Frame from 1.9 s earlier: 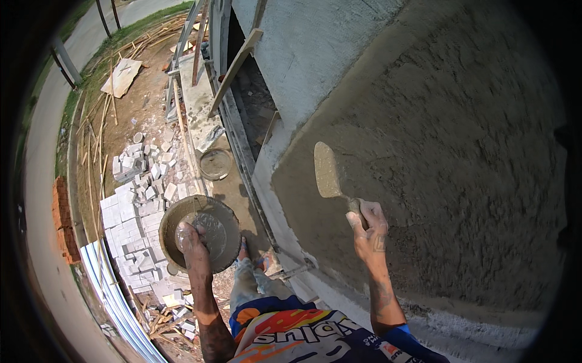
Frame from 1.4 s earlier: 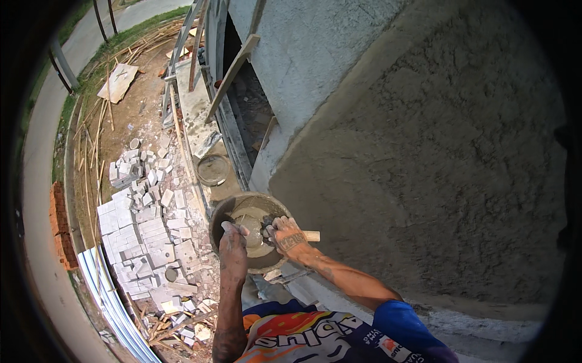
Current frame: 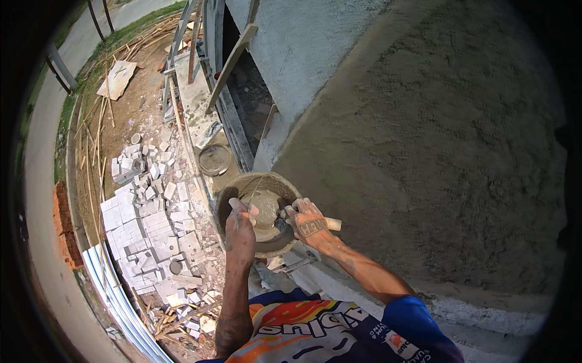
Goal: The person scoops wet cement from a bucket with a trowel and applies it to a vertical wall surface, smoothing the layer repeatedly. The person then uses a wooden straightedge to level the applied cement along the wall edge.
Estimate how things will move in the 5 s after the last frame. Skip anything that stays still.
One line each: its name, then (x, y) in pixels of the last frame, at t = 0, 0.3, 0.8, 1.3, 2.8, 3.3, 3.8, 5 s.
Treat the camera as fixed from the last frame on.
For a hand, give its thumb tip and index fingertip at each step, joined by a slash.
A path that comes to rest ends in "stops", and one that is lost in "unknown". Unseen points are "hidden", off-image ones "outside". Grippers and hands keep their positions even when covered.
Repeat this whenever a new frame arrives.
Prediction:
cement-coated bucket with wire handle: (259, 214) (246, 215) (217, 227) (249, 223) (241, 211) (245, 215) (247, 213) (263, 217)
trowel with wooden handle: (284, 218) (324, 209) (350, 201) (276, 216) (261, 221) (244, 208) (256, 211) (294, 222)
left hand: (237, 204)/(252, 213) (211, 202)/(234, 214) (199, 212)/(215, 224) (220, 213)/(240, 223) (243, 217)/(241, 221) (244, 228)/(240, 233) (246, 231)/(243, 231) (247, 246)/(240, 237)
right hand: (293, 224)/(289, 210) (342, 218)/(336, 212) (368, 225)/(372, 211) (293, 229)/(288, 216) (263, 228)/(264, 223) (249, 218)/(250, 215) (262, 218)/(260, 213) (310, 242)/(312, 226)

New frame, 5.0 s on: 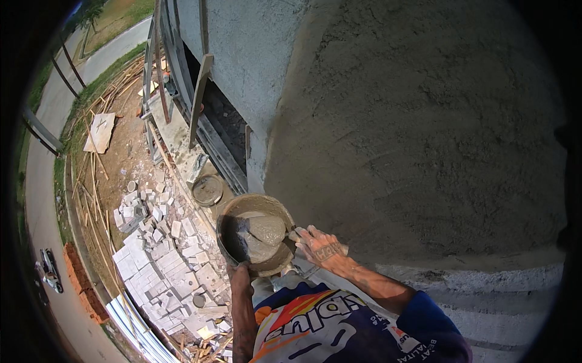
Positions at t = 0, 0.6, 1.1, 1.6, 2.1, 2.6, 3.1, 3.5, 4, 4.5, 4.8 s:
cement-coated bucket with wire handle: (256, 234) (260, 235) (266, 234) (255, 237) (265, 231) (256, 228) (256, 233) (267, 224) (272, 235) (283, 236) (278, 236)
trowel with wooden handle: (284, 232) (397, 165) (287, 231) (316, 158) (295, 216) (274, 210) (352, 110) (288, 225) (418, 133) (303, 238) (321, 231)
left hand: (248, 264)/(240, 257) (252, 264)/(242, 254) (257, 262)/(250, 257) (245, 267)/(237, 262) (261, 260)/(254, 256) (251, 260)/(238, 257) (252, 261)/(244, 256) (261, 259)/(253, 254) (264, 264)/(250, 257) (274, 267)/(262, 257) (263, 268)/(254, 264)
right hand: (303, 247)/(302, 232) (407, 188)/(406, 181) (298, 241)/(295, 228) (330, 167)/(328, 172) (321, 227)/(308, 210) (301, 223)/(295, 200) (374, 141)/(374, 115) (303, 235)/(295, 220) (433, 154)/(424, 144) (320, 252)/(313, 237) (348, 243)/(339, 228)

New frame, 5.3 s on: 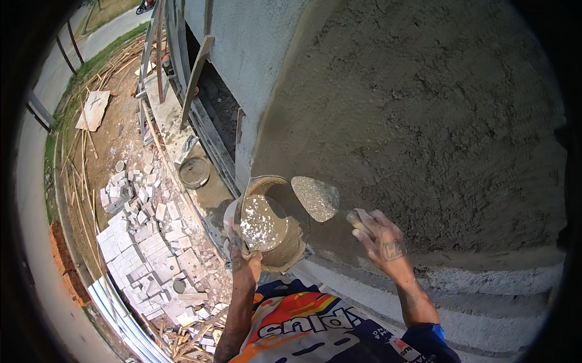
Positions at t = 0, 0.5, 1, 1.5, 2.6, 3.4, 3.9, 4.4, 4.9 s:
cement-coated bucket with wire handle: (268, 224) (271, 224) (276, 231) (283, 233) (287, 237) (301, 237) (298, 245) (310, 244) (303, 252)
trowel with wooden handle: (336, 210) (317, 228) (334, 231) (332, 248) (377, 233) (328, 251) (431, 259) (326, 258) (453, 283)
left hand: (254, 251)/(245, 241) (256, 254)/(245, 245) (263, 258)/(253, 247) (262, 258)/(254, 251) (270, 267)/(260, 252) (280, 267)/(269, 247) (279, 267)/(272, 254) (286, 267)/(279, 251) (277, 270)/(267, 257)
right hand: (357, 234)/(363, 215) (340, 241)/(335, 230) (357, 251)/(357, 236) (354, 259)/(347, 248) (395, 246)/(387, 238) (346, 269)/(346, 251) (442, 278)/(438, 265) (340, 277)/(342, 259) (457, 300)/(452, 290)

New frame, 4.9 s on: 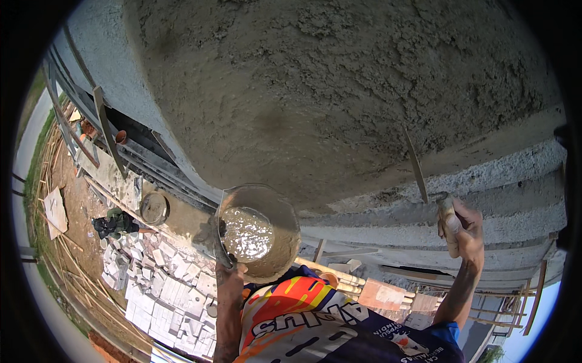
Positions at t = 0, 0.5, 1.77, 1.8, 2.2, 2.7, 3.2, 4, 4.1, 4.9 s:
cement-coated bucket with wire handle: (257, 233) (262, 229) (265, 229) (265, 230) (272, 231) (274, 228) (281, 231) (256, 227) (254, 229) (252, 220)
trowel with wooden handle: (429, 198) (283, 235) (343, 236) (354, 232) (384, 214) (318, 237) (394, 221) (326, 225) (363, 179) (285, 232)
left hand: (240, 264)/(229, 255) (245, 263)/(234, 247) (246, 262)/(240, 249) (246, 262)/(239, 249) (255, 265)/(245, 253) (254, 261)/(246, 246) (259, 264)/(248, 250) (238, 265)/(225, 255) (237, 266)/(226, 252) (232, 263)/(223, 252)
right hand: (442, 219)/(434, 206) (307, 245)/(299, 230) (375, 238)/(364, 224) (390, 233)/(377, 221) (411, 238)/(414, 215) (345, 252)/(340, 230) (420, 241)/(421, 229) (364, 218)/(350, 209) (388, 187)/(376, 183) (311, 246)/(305, 227)

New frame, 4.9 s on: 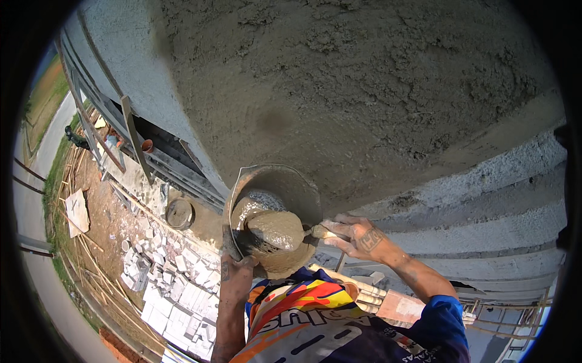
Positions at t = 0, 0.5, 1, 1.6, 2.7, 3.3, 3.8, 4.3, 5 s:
cement-coated bucket with wire handle: (274, 221) (281, 228) (286, 228) (282, 230) (256, 225) (261, 216) (234, 224) (241, 219) (226, 226)
trowel with wooden handle: (304, 231) (497, 176) (314, 230) (455, 193) (323, 187) (298, 209) (272, 202) (291, 192) (254, 170)
left hand: (253, 260)/(245, 250) (259, 262)/(249, 251) (268, 263)/(259, 245) (257, 264)/(245, 254) (241, 264)/(234, 255) (252, 257)/(238, 240) (224, 266)/(214, 259) (239, 258)/(230, 249) (219, 272)/(210, 263)
right hand: (328, 245)/(323, 228) (506, 210)/(486, 197) (327, 242)/(326, 233) (477, 206)/(459, 199) (358, 191)/(349, 190) (315, 221)/(304, 205) (304, 204)/(296, 196) (325, 211)/(323, 185) (279, 168)/(278, 167)

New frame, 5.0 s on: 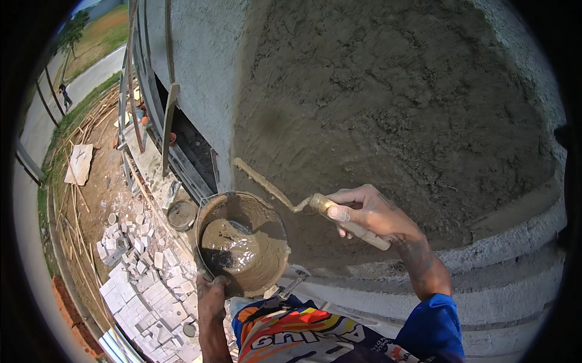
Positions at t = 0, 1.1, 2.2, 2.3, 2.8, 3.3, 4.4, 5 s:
cement-coated bucket with wire handle: (243, 244) (219, 238) (205, 229) (206, 232) (215, 217) (205, 217) (198, 221) (202, 203)
trowel with wooden handle: (304, 205) (256, 208) (235, 202) (253, 163) (262, 178) (250, 205) (281, 87) (220, 211)
left hand: (223, 282)/(214, 272) (205, 275)/(200, 269) (194, 268)/(194, 265) (196, 270)/(193, 269) (206, 254)/(197, 246) (202, 252)/(195, 248) (189, 253)/(186, 249) (190, 239)/(183, 232)
right hand: (329, 210)/(321, 209) (283, 212)/(275, 205) (261, 203)/(256, 201) (274, 163)/(275, 173) (288, 196)/(285, 175) (266, 216)/(252, 201) (298, 103)/(308, 94) (235, 217)/(236, 202)

